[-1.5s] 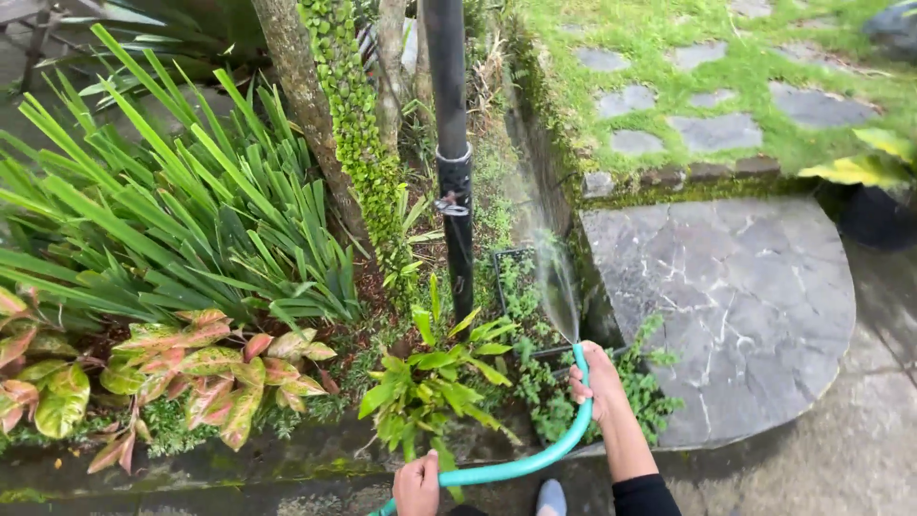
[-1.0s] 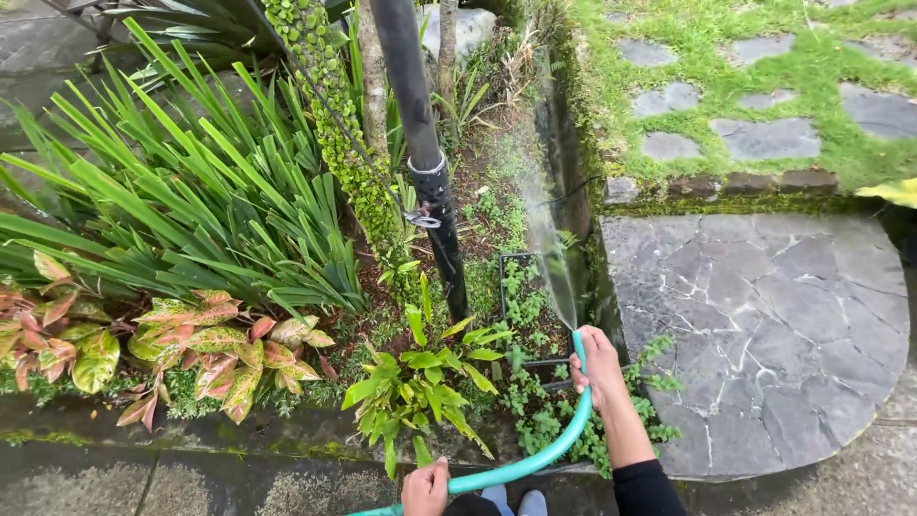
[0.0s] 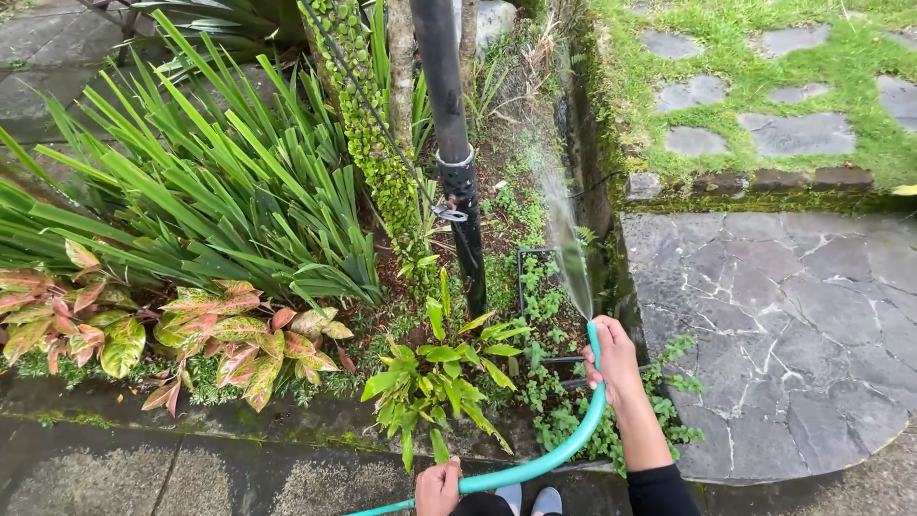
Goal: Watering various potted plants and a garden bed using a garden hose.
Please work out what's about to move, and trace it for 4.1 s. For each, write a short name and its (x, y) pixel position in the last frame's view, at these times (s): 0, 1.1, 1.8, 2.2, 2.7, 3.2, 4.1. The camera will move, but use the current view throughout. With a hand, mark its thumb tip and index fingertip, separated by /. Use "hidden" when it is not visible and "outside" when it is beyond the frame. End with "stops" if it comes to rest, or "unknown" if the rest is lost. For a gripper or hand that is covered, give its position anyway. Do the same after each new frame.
turquoise garden hose: (524, 472) (519, 478) (507, 475) (505, 502) outside outside outside
left hand: (455, 459)/(462, 484) (453, 459)/(453, 487) (448, 446)/(436, 479) (449, 463)/(431, 494) outside outside outside
right hand: (597, 325)/(587, 326) (582, 335)/(572, 339) (597, 366)/(588, 367) (597, 429)/(590, 431) (614, 465)/(606, 462) outside outside

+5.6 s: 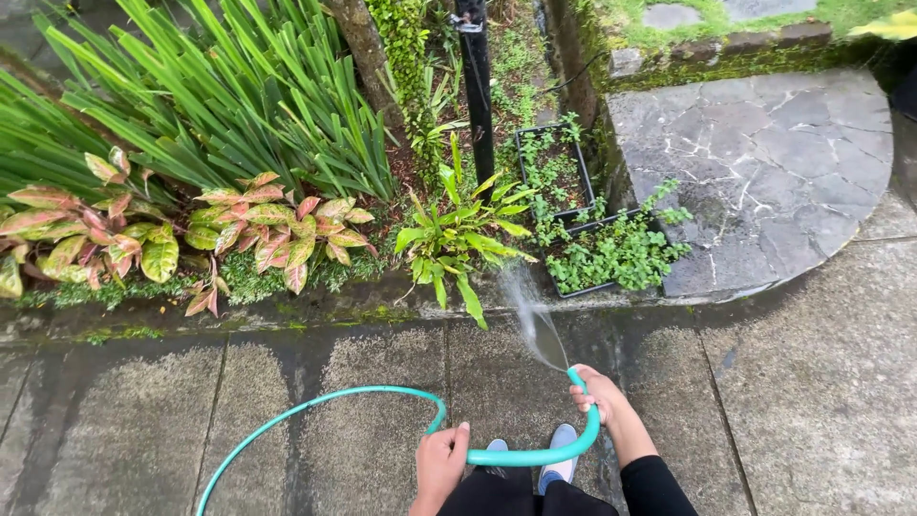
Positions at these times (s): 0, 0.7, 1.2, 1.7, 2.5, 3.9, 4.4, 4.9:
turquoise garden hose: (509, 459) (518, 442) (533, 447) (592, 435) (626, 317) (807, 229) (853, 180) (876, 79)
left hand: (466, 425)/(450, 457) (468, 419)/(457, 452) (485, 422)/(471, 452) (550, 398)/(533, 426) (572, 304)/(569, 328) (750, 217)/(753, 236) (796, 178)/(811, 195) (819, 87)/(837, 100)
right hand: (580, 369)/(569, 368) (607, 339)/(599, 332) (608, 349)/(602, 350) (676, 366)/(671, 365) (682, 206)/(672, 207) (799, 134)/(798, 137) (829, 85)/(824, 89) outside

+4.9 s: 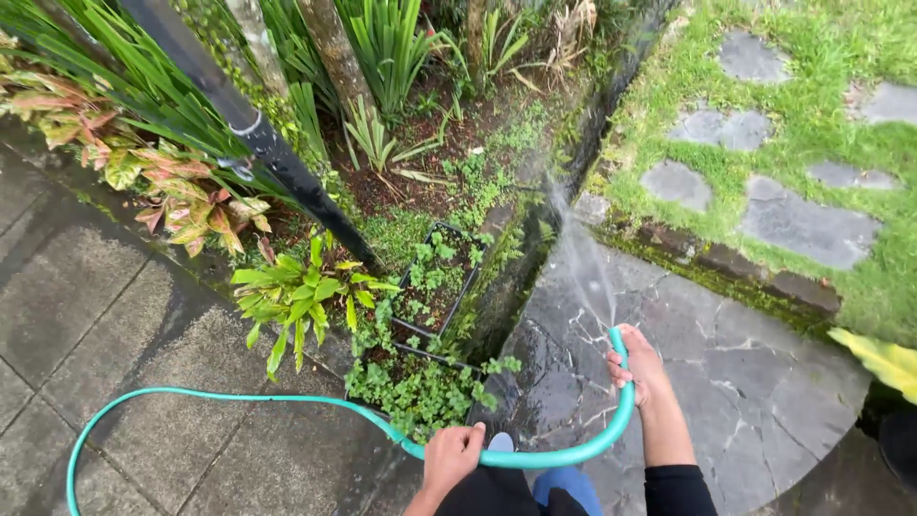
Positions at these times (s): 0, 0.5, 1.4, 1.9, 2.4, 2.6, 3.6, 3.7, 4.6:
turquoise garden hose: (524, 460) (595, 353) (614, 217) (577, 165) (581, 158) (586, 152) (578, 166) (576, 167) (565, 172)
left hand: (483, 424)/(462, 454) (536, 334)/(532, 370) (572, 203)/(569, 230) (535, 151)/(535, 178) (532, 156)/(533, 179) (537, 156)/(539, 180) (527, 171)/(529, 192) (524, 175)/(526, 194) (517, 181)/(521, 201)
right hand: (623, 331)/(616, 330) (685, 238)/(678, 238) (684, 120)/(681, 119) (654, 86)/(643, 83) (653, 72)/(646, 72) (665, 61)/(657, 59) (622, 65)/(614, 68) (612, 59)/(605, 63) (593, 64)/(584, 68)

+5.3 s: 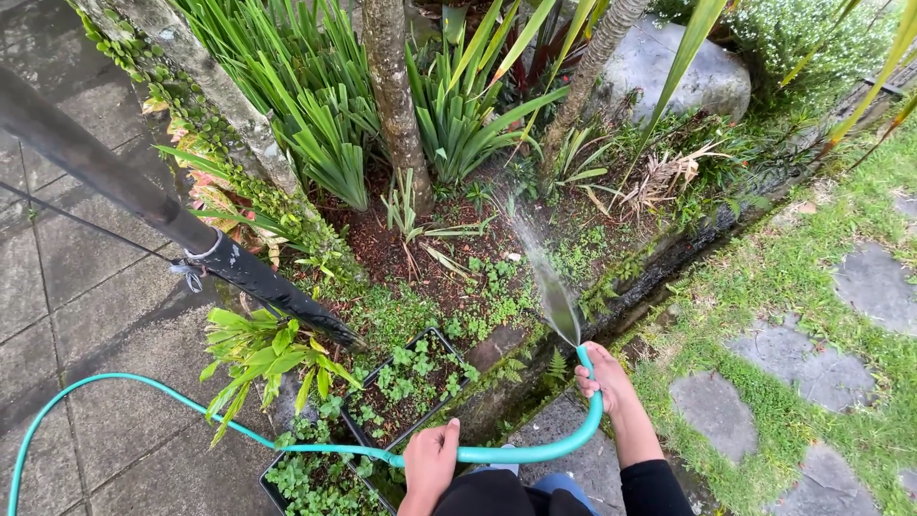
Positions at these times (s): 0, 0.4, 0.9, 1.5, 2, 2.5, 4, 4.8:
turquoise garden hose: (507, 454) (506, 450) (485, 454) (480, 460) (479, 456) (480, 457) (498, 454) (489, 453)
left hand: (455, 419)/(444, 456) (455, 424)/(448, 462) (426, 438)/(433, 467) (423, 428)/(428, 462) (416, 421)/(426, 454) (420, 417)/(431, 449) (439, 414)/(444, 447) (431, 415)/(433, 448)
right hand: (589, 348)/(578, 344) (592, 302)/(581, 309) (519, 280)/(508, 284) (531, 332)/(520, 332) (546, 338)/(539, 338) (555, 341)/(549, 342) (600, 348)/(594, 347) (588, 360)/(582, 360)

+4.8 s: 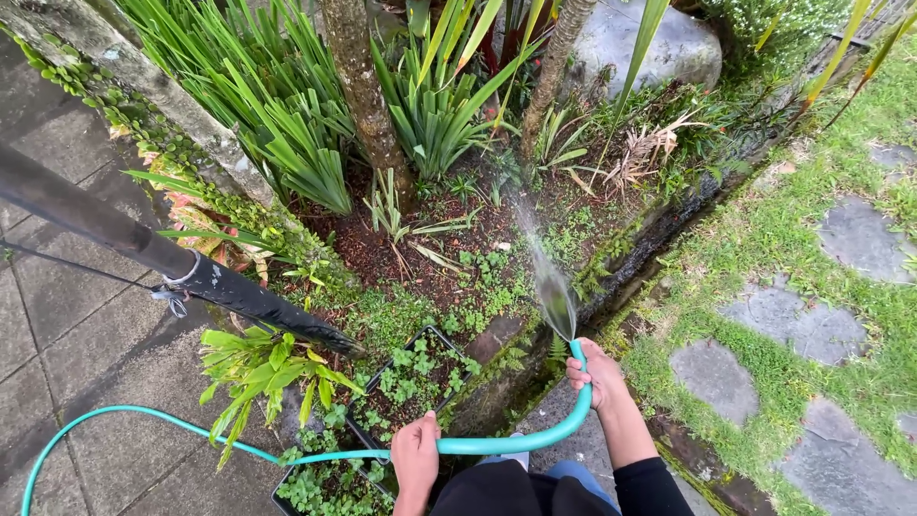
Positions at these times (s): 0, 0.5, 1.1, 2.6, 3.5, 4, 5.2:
turquoise garden hose: (493, 446) (497, 446) (519, 430) (521, 438) (508, 450) (518, 439) (499, 452)
left hand: (430, 415)/(436, 448) (434, 412)/(443, 444) (449, 405)/(444, 440) (453, 415)/(447, 449) (445, 417)/(440, 453) (453, 414)/(443, 447) (430, 423)/(434, 454)
right hand: (583, 343)/(577, 343) (582, 342)/(576, 343) (662, 323)/(652, 322) (667, 348)/(658, 345) (624, 346)/(611, 344) (650, 358)/(636, 355) (602, 324)/(592, 325)

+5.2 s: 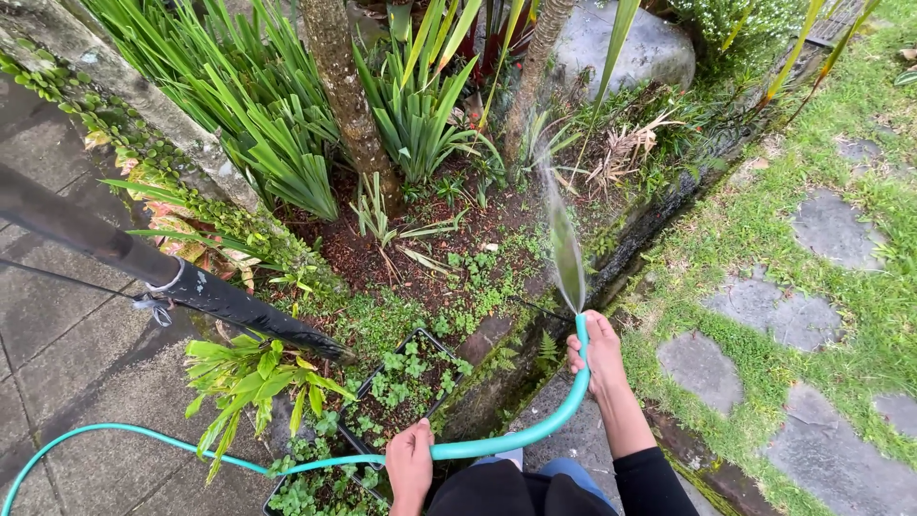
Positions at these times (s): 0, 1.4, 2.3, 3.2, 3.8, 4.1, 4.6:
turquoise garden hose: (493, 446) (479, 460) (479, 454) (476, 479) outside outside outside
left hand: (423, 421)/(428, 452) (411, 434)/(420, 463) (409, 432)/(421, 463) (405, 455)/(416, 486) outside outside outside
right hand: (589, 315)/(579, 317) (548, 294)/(539, 300) (547, 320)/(537, 323) (541, 367)/(526, 362) (662, 479)/(654, 476) outside outside

